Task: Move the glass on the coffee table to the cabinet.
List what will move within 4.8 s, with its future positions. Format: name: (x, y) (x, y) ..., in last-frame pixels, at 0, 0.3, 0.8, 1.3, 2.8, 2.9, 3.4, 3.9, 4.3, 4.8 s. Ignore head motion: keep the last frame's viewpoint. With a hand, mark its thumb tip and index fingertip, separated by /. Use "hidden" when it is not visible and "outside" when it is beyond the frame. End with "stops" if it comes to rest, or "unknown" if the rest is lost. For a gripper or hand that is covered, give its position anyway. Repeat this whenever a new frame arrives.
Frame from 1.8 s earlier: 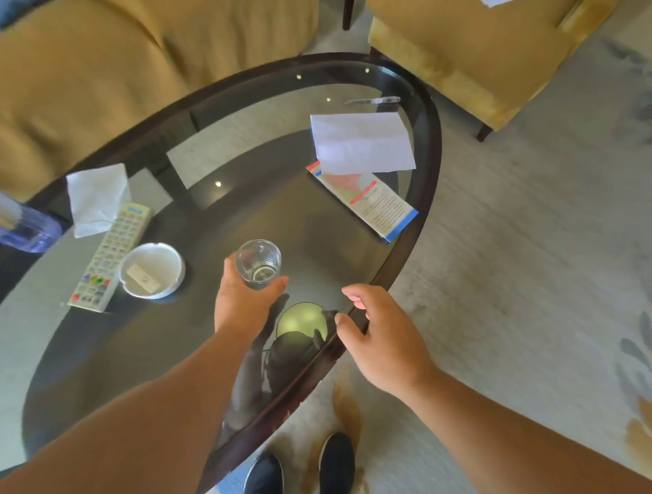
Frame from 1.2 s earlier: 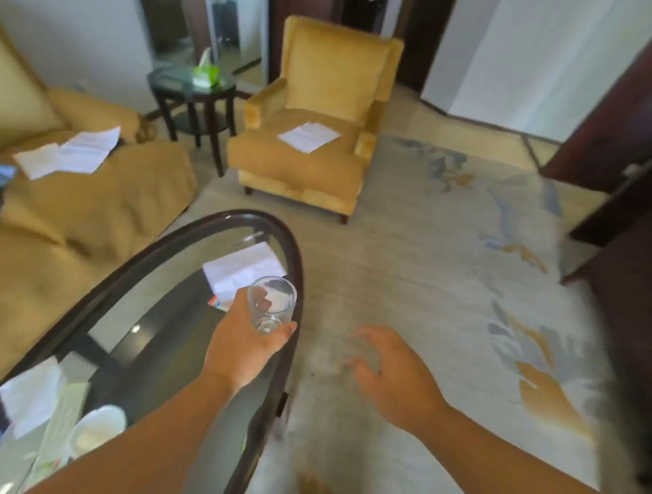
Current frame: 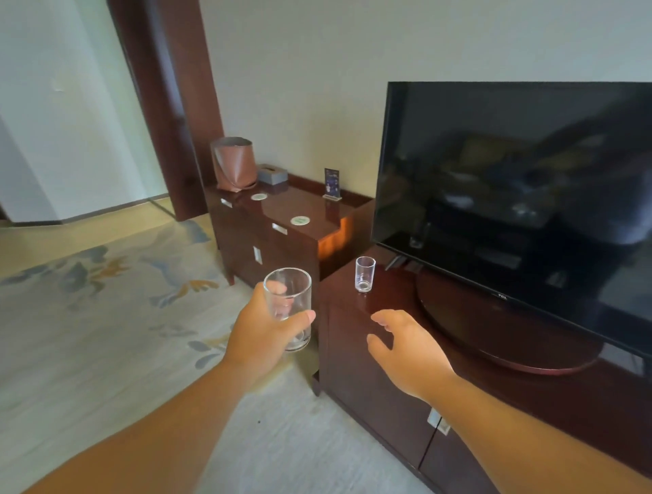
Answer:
clear drinking glass: (289, 308) (312, 262) (321, 246) (328, 251) (241, 179) (242, 179) (262, 186) (270, 197) (271, 199) (272, 202)
clear drinking glass: (365, 274) (365, 274) (365, 274) (365, 272) (279, 189) (276, 189) (284, 193) (284, 200) (284, 202) (286, 207)
left hand: (312, 315)/(290, 292) (328, 267)/(314, 250) (333, 249)/(322, 241) (340, 253)/(329, 250) (249, 181)/(242, 173) (249, 181)/(243, 174) (266, 189)/(263, 181) (271, 199)/(273, 193) (269, 201)/(274, 195) (253, 194)/(255, 193)
right hand: (368, 333)/(370, 311) (368, 288)/(371, 273) (362, 270)/(378, 259) (354, 277)/(368, 263) (266, 190)/(280, 181) (264, 190)/(278, 182) (274, 192)/(285, 187) (273, 198)/(285, 196) (272, 200)/(284, 197) (302, 217)/(312, 219)

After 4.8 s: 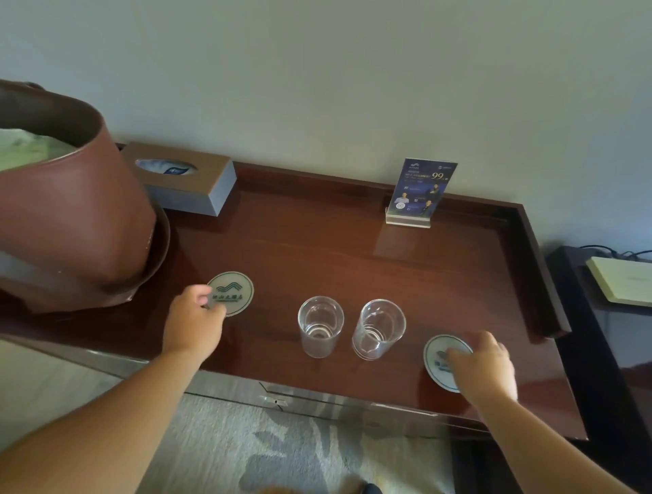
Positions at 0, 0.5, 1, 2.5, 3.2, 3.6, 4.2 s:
round white coaster with green logo: (229, 293) (236, 292) (243, 295) (287, 198) stops
round white coaster with green logo: (449, 363) (451, 364) (437, 338) (338, 211) stops
left hand: (217, 306)/(213, 288) (220, 292)/(211, 295) (234, 293)/(211, 283) (268, 193)/(274, 187) (294, 211)/(282, 189) (287, 212)/(285, 196) (288, 270)/(303, 255)
right hand: (450, 351)/(468, 336) (445, 359)/(482, 361) (447, 325)/(443, 318) (352, 209)/(351, 203) (326, 216)/(342, 197) (340, 216)/(351, 197) (395, 283)/(388, 265)

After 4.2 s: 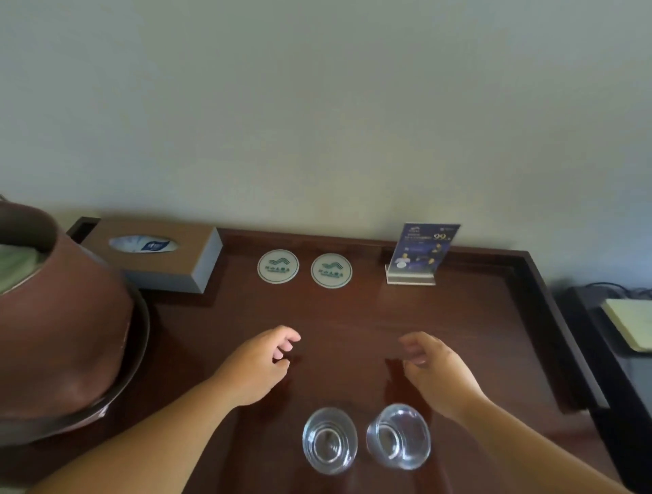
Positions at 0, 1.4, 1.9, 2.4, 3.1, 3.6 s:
clear drinking glass: (330, 441) (304, 382) (255, 268) (273, 245) stops
clear drinking glass: (397, 437) (379, 378) (354, 269) (339, 250) (336, 251) (333, 250)
left hand: (285, 359)/(302, 339) (326, 410)/(304, 358) (277, 286)/(254, 257) (290, 260)/(272, 233) (289, 259)/(273, 233) (285, 264)/(264, 233)
right hand: (408, 364)/(397, 343) (352, 402)/(377, 361) (332, 284)/(351, 255) (317, 260)/(338, 239) (314, 259)/(334, 238) (318, 264)/(340, 234)

